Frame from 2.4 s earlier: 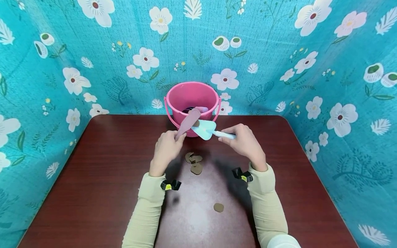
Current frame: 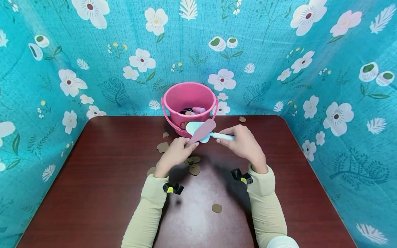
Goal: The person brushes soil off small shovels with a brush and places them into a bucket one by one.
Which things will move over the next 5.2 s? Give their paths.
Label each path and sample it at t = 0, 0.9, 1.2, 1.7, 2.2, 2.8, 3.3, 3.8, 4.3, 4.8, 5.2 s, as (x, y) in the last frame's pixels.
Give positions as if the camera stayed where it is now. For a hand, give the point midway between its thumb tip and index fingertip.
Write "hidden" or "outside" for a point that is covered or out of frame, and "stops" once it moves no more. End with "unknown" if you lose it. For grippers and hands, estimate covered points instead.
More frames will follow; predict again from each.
pink flat brush: (202, 132) (195, 128) (208, 133) (188, 128) (195, 128) (196, 130) (185, 125) (205, 133) (187, 127) (179, 123) (174, 120)
left hand: (197, 149) (190, 145) (202, 150) (186, 143) (191, 145) (192, 146) (183, 142) (200, 149) (185, 143) (179, 140) (177, 137)

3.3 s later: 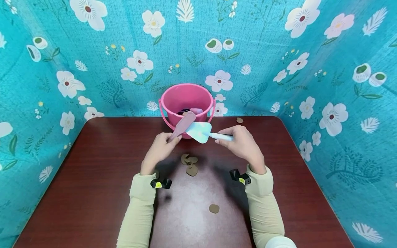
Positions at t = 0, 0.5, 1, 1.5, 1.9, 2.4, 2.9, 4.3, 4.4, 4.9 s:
pink flat brush: (182, 125) (202, 133) (184, 128) (177, 124) (172, 121) (199, 131) (175, 122) (183, 123) (186, 124) (196, 131)
light blue small shovel: (209, 134) (210, 135) (212, 134) (211, 131) (210, 128) (212, 129) (212, 126) (208, 131) (207, 132) (207, 134)
left hand: (181, 142) (197, 149) (182, 143) (176, 140) (174, 138) (191, 147) (175, 139) (183, 142) (184, 143) (190, 148)
right hand: (221, 139) (220, 138) (223, 138) (223, 136) (223, 134) (220, 134) (224, 132) (220, 140) stops

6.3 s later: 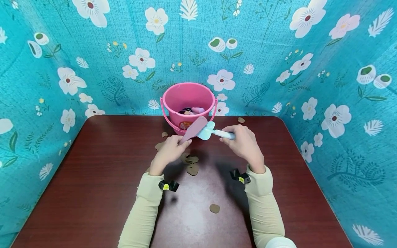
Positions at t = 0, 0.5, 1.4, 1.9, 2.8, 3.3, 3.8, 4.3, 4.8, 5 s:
pink flat brush: (194, 130) (185, 127) (186, 125) (205, 131) (185, 124) (198, 128) (182, 123) (202, 128) (188, 123) (201, 127)
left hand: (190, 146) (183, 143) (184, 142) (200, 149) (185, 142) (194, 146) (183, 140) (199, 147) (189, 142) (200, 147)

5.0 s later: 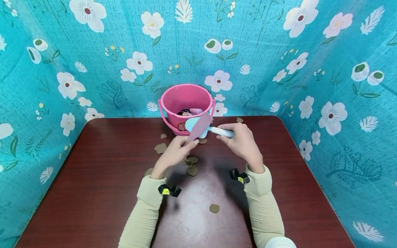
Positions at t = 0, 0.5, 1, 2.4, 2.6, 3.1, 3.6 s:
pink flat brush: (199, 127) (182, 124) (196, 129) (143, 137) (140, 143) (137, 150) (141, 151)
light blue small shovel: (210, 129) (213, 129) (215, 129) (195, 99) (189, 103) (182, 109) (183, 111)
left hand: (198, 147) (184, 141) (194, 146) (143, 151) (139, 157) (134, 164) (137, 165)
right hand: (221, 133) (225, 133) (226, 134) (200, 102) (196, 105) (188, 111) (187, 113)

